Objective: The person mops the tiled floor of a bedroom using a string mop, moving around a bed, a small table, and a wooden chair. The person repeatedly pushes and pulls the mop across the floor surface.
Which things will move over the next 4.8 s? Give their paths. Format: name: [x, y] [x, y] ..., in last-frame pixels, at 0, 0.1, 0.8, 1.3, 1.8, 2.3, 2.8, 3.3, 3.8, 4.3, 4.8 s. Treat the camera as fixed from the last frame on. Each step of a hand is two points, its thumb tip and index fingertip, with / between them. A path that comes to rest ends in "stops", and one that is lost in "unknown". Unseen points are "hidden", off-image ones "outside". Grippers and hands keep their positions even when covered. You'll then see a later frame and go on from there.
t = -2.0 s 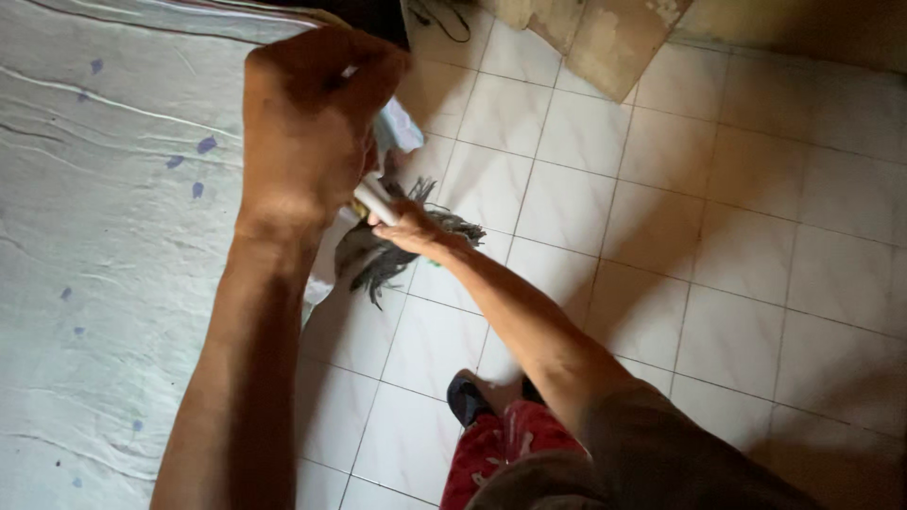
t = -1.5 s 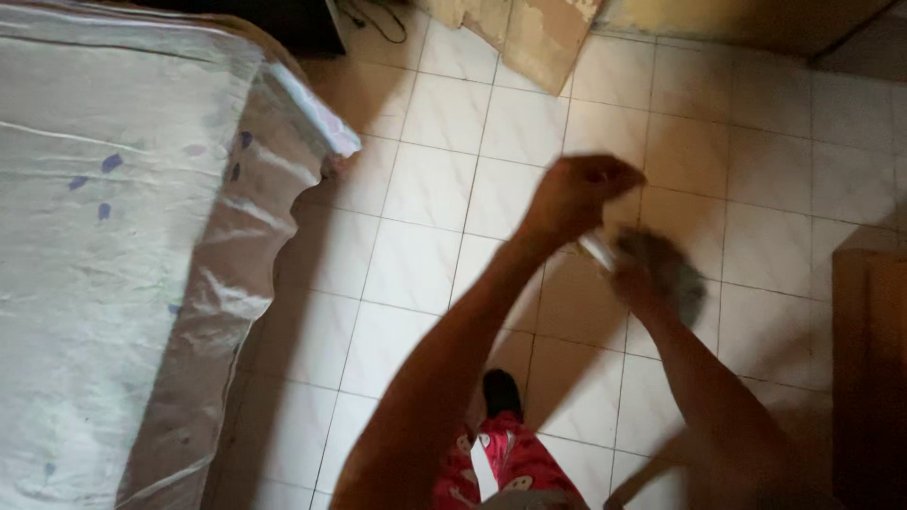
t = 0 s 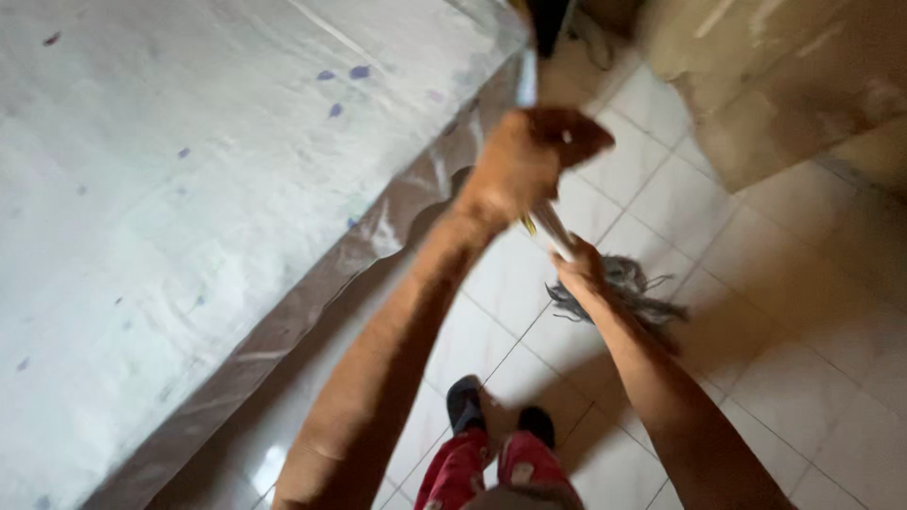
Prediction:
string mop with white handle and gray head: [621, 288] [535, 267] [332, 288] [236, 406] [193, 480] outside outside outside outside outside outside
left hand: [593, 139]/[602, 132] [499, 73]/[507, 59] [229, 157]/[237, 140] outside outside outside outside outside outside outside outside
right hand: [550, 248]/[555, 239] [467, 236]/[466, 228] [336, 247]/[327, 230] [225, 383]/[218, 380] [207, 421]/[208, 413] outside outside outside outside outside outside

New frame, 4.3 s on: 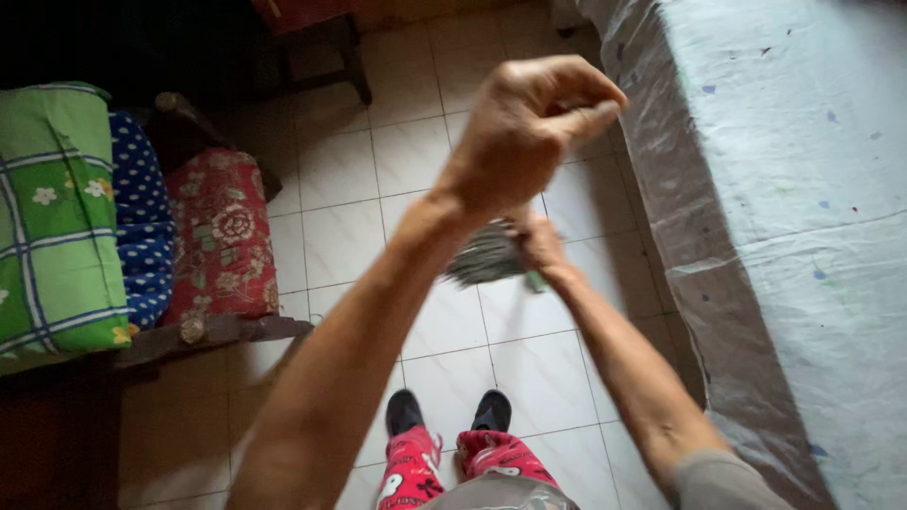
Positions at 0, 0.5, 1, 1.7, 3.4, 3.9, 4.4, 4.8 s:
string mop with white handle and gray head: [500, 255] [532, 257] [328, 290] [425, 170] hidden [365, 66] [346, 161] [450, 100]
left hand: [615, 111]/[622, 108] [517, 68]/[522, 69] [396, 89]/[409, 89] outside outside outside outside outside
right hand: [512, 229]/[504, 222] [477, 228]/[470, 221] [332, 257]/[319, 244] [389, 182]/[381, 176] outside [340, 120]/[347, 111] [308, 172]/[305, 169] [455, 113]/[450, 111]

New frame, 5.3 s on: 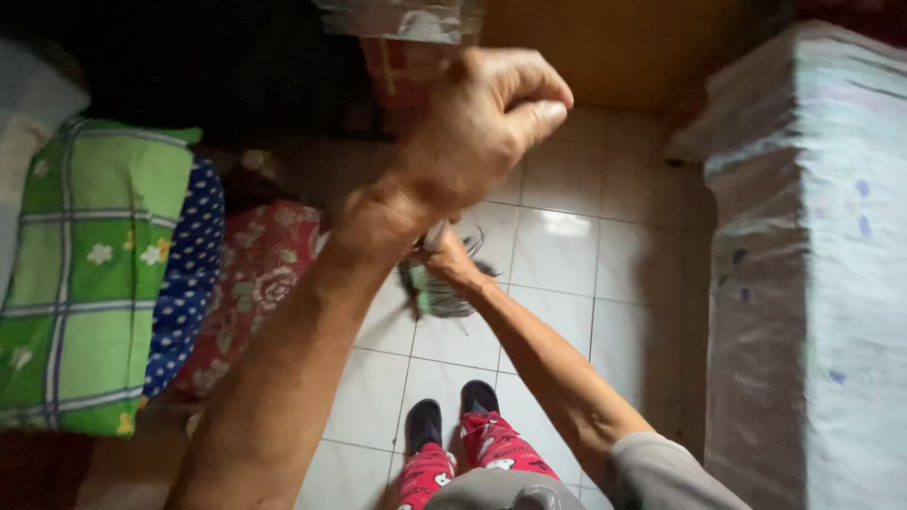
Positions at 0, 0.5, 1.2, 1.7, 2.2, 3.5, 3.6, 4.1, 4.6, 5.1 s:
string mop with white handle and gray head: [437, 288] [594, 333] [721, 281] [747, 335] [780, 346] [570, 237] [524, 223] [564, 166] [448, 104] [539, 110]
left hand: [561, 106]/[561, 110] [876, 242]/[887, 238] outside outside outside [703, 52]/[708, 54] [683, 29]/[685, 33] [633, 2]/[641, 6] outside outside
right hand: [411, 248]/[408, 228] [605, 303]/[606, 296] [671, 207]/[659, 207] [711, 325]/[720, 325] [698, 278]/[716, 272] [488, 195]/[485, 180] [457, 182]/[454, 170] [550, 164]/[549, 156] [390, 122]/[378, 102] [503, 137]/[498, 121]

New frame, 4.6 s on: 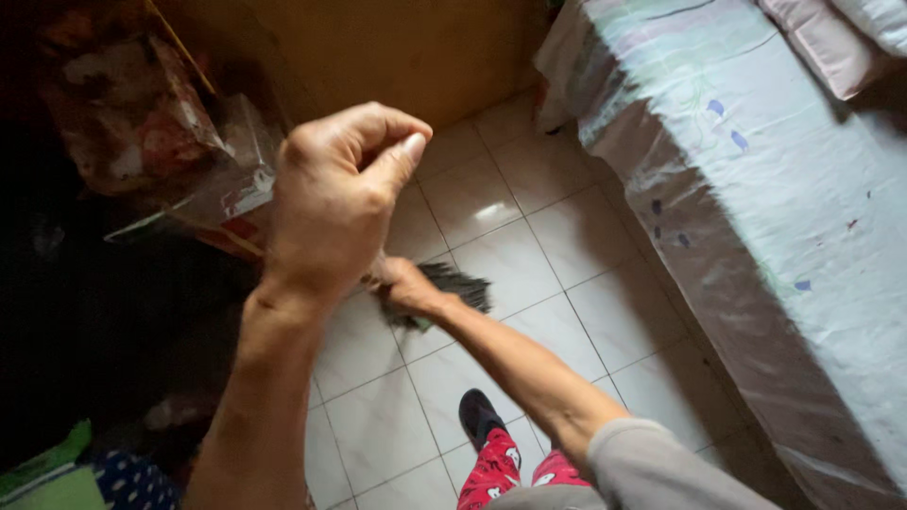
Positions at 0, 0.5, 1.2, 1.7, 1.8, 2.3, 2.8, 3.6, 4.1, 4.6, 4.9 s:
string mop with white handle and gray head: [444, 288] [532, 232] [438, 230] [485, 144] [464, 153] [491, 170] [558, 158] [520, 221] [575, 207] [481, 282] [595, 231]
left hand: [420, 130]/[431, 129] [469, 155]/[478, 152] [434, 58]/[440, 62] [444, 50]/[450, 51] [447, 34]/[450, 36] outside [499, 44]/[505, 44] [608, 31]/[618, 24] [606, 77]/[619, 69] [572, 84]/[577, 88] [598, 123]/[606, 116]
right hand: [381, 286]/[362, 274] [497, 243]/[485, 230] [412, 226]/[403, 218] [434, 186]/[420, 180] [410, 208]/[394, 201] [496, 184]/[478, 171] [493, 190]/[488, 182] [514, 209]/[507, 203] [498, 224]/[494, 222] [454, 266]/[445, 256] [547, 231]/[538, 225]

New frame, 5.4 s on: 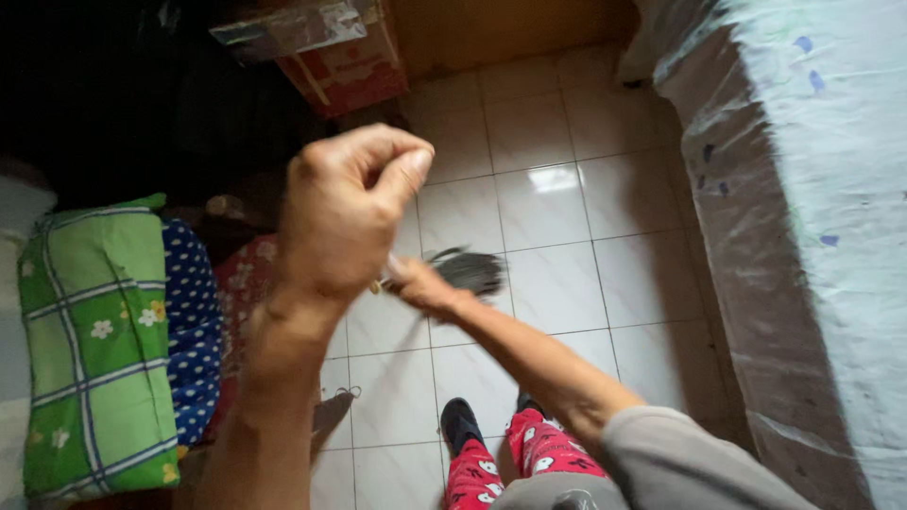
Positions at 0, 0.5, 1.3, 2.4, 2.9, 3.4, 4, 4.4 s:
string mop with white handle and gray head: [465, 275] [433, 298] [442, 331] [692, 414] [557, 454] [780, 468] [491, 447] [664, 496]
left hand: [422, 160]/[429, 159] [449, 148]/[463, 131] [359, 228]/[369, 224] [618, 309]/[637, 299] [733, 380]/[747, 355] [806, 431]/[832, 421] [557, 404]/[565, 392] outside
right hand: [391, 283]/[383, 266] [445, 278]/[434, 271] [377, 324]/[367, 312] [570, 348]/[567, 344] [497, 377]/[487, 369] [695, 388]/[685, 384] [422, 385]/[420, 370] [639, 424]/[642, 421]

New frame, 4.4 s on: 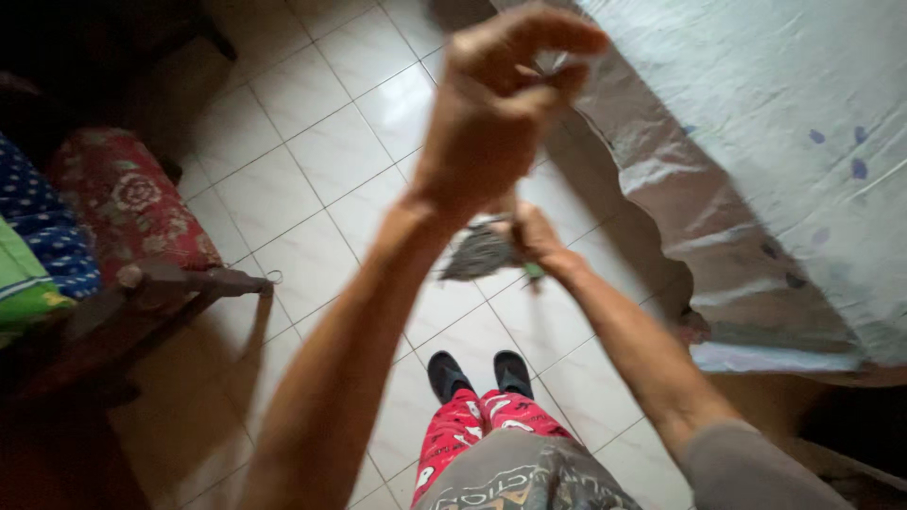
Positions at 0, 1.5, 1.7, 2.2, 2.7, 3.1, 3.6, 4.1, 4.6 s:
string mop with white handle and gray head: [492, 251] [805, 305] [827, 270] [669, 212] [806, 411] [786, 341] [785, 351] outside outside
left hand: [567, 81]/[591, 62] outside outside outside outside outside outside outside outside
right hand: [492, 231]/[497, 229] [765, 281]/[767, 277] [713, 237]/[715, 233] [612, 183]/[624, 171] [774, 375]/[791, 375] [695, 279]/[698, 265] [737, 315]/[728, 314] outside outside

